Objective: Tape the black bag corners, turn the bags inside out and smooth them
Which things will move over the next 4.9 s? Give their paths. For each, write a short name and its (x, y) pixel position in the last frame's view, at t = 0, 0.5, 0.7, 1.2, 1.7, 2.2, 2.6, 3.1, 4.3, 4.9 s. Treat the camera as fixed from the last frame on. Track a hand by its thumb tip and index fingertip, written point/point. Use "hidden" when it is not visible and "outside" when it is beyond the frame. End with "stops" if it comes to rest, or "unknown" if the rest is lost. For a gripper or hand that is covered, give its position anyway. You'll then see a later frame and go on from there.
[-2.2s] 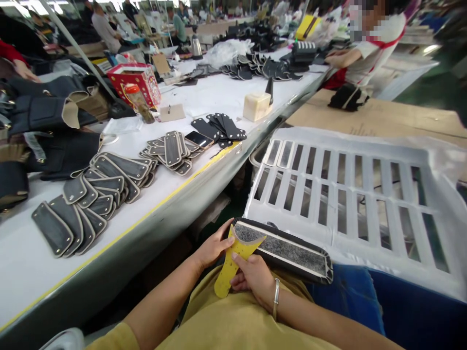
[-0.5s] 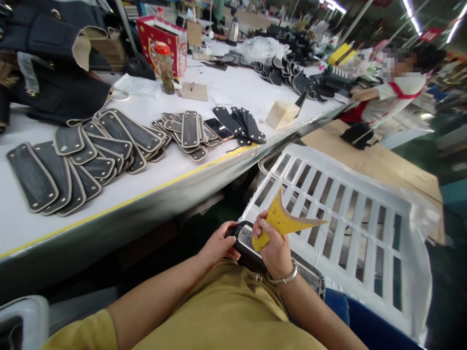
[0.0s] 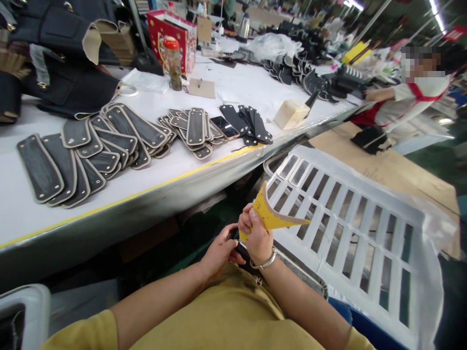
yellow plastic scraper tool: (264, 213) (272, 217) (276, 219) (278, 227) (281, 235) (283, 231) (282, 230) (284, 228) (268, 227) (248, 238)
black bag with grey base: (281, 266) (285, 266) (289, 271) (286, 269) (291, 274) (292, 268) (293, 271) (293, 271) (283, 266) (276, 257)

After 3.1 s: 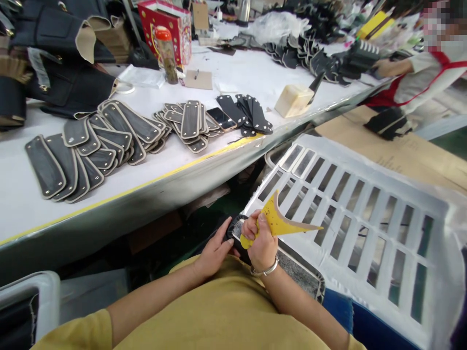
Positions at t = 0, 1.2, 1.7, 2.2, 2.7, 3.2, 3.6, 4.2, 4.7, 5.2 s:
yellow plastic scraper tool: (274, 220) (256, 218) (236, 230) (258, 208) (254, 200) (228, 199) (282, 210) (282, 193) (248, 191) (294, 204)
black bag with grey base: (285, 263) (273, 259) (266, 250) (276, 258) (270, 250) (271, 254) (272, 262) (272, 261) (259, 253) (275, 263)
left hand: (234, 241)/(230, 220) (227, 239)/(229, 218) (226, 233)/(231, 217) (226, 230)/(231, 219) (230, 227)/(234, 218) (231, 226)/(235, 220) (233, 217)/(240, 214) (236, 219)/(246, 218) (236, 217)/(245, 216) (234, 220)/(242, 217)
right hand: (262, 214)/(254, 219) (243, 212)/(235, 217) (220, 224)/(218, 226) (250, 201)/(241, 207) (244, 195)/(237, 203) (221, 197)/(222, 206) (282, 214)/(275, 210) (271, 193)/(263, 193) (231, 194)/(228, 201) (292, 199)/(277, 204)

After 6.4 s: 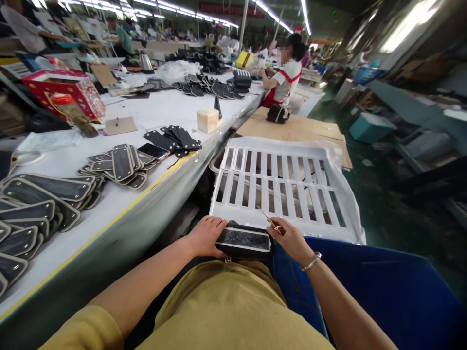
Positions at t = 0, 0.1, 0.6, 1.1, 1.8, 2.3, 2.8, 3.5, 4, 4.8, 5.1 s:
yellow plastic scraper tool: (274, 226) (274, 225) (260, 245) (257, 247) (253, 226) (229, 218) (221, 219) (225, 182) (215, 190) (251, 194) (252, 193)
black bag with grey base: (243, 240) (244, 240) (239, 242) (229, 239) (234, 234) (228, 231) (229, 234) (231, 234) (225, 237) (238, 235) (240, 236)
left hand: (224, 255)/(228, 223) (226, 255)/(228, 226) (233, 259)/(236, 230) (205, 247)/(213, 222) (206, 244)/(212, 217) (188, 218)/(190, 208) (185, 218)/(187, 209) (213, 250)/(214, 215) (212, 252)/(213, 219) (220, 249)/(221, 217) (220, 245)/(221, 219)
right hand: (268, 227)/(268, 223) (267, 227)/(267, 223) (259, 256)/(258, 226) (259, 257)/(254, 228) (249, 224)/(257, 220) (217, 210)/(226, 215) (207, 210)/(216, 216) (224, 182)/(215, 176) (211, 190)/(205, 190) (249, 200)/(252, 192) (248, 193)/(248, 189)

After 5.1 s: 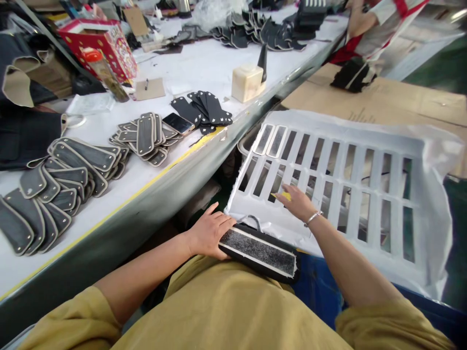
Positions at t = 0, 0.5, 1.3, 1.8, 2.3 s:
black bag with grey base: (257, 252) (236, 245) stops
left hand: (231, 255)/(237, 223) (225, 258)/(235, 228) (207, 249)/(219, 218) (200, 242)/(210, 216) (197, 239)/(209, 217)
right hand: (280, 195)/(280, 189) (228, 259)/(235, 230) (213, 251)/(221, 221) (247, 265)/(252, 231) (245, 263)/(252, 231)

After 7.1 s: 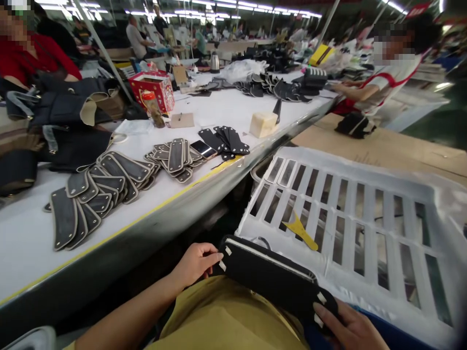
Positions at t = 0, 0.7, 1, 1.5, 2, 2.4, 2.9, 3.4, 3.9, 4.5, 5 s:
black bag with grey base: (266, 253) (224, 238) (221, 241) (217, 252) (214, 255) (216, 255) (215, 258) (212, 259) (266, 246) (277, 252) (283, 257)
black studded base panel: (276, 282) (271, 269) (270, 267) (269, 268) (267, 268) (268, 270) (267, 269) (266, 268) (267, 265) (272, 267) (272, 269)
left hand: (224, 255)/(220, 263) (226, 244)/(219, 252) (225, 244)/(218, 251) (226, 244)/(218, 251) (224, 244)/(218, 251) (223, 244)/(218, 251) (224, 243)/(216, 250) (224, 246)/(214, 247) (227, 246)/(235, 251) (256, 280)/(259, 266) (272, 290)/(268, 272)

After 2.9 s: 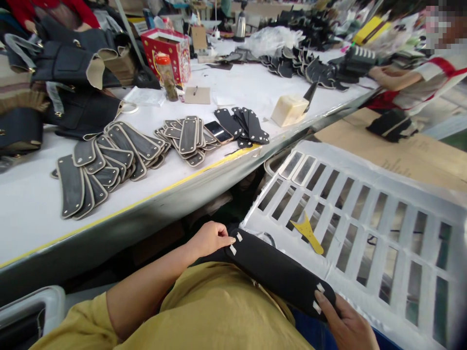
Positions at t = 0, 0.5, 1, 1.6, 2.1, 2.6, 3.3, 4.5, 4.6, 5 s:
black bag with grey base: (223, 251) (219, 252) (279, 248) (291, 256) (297, 263) (323, 279) (334, 291) (342, 311) stops
black studded base panel: (278, 272) (277, 272) (279, 269) (283, 270) (284, 273) (286, 273) (285, 271) (287, 279) stops
left hand: (235, 239)/(225, 244) (234, 242)/(223, 240) (238, 243)/(246, 249) (264, 281)/(269, 268) (281, 295)/(279, 276) (289, 295)/(299, 286) (313, 310)/(327, 297) (317, 316)/(335, 308) (318, 317)/(334, 307) (322, 316)/(337, 306)
right hand: (315, 296)/(314, 295) (314, 295)/(317, 303) (323, 291)/(323, 304) (326, 292)/(330, 311) (324, 295)/(330, 313) (332, 298)/(340, 319) (341, 305)/(343, 325) (338, 321)/(341, 335) (336, 320)/(341, 335) (335, 315)/(340, 331)

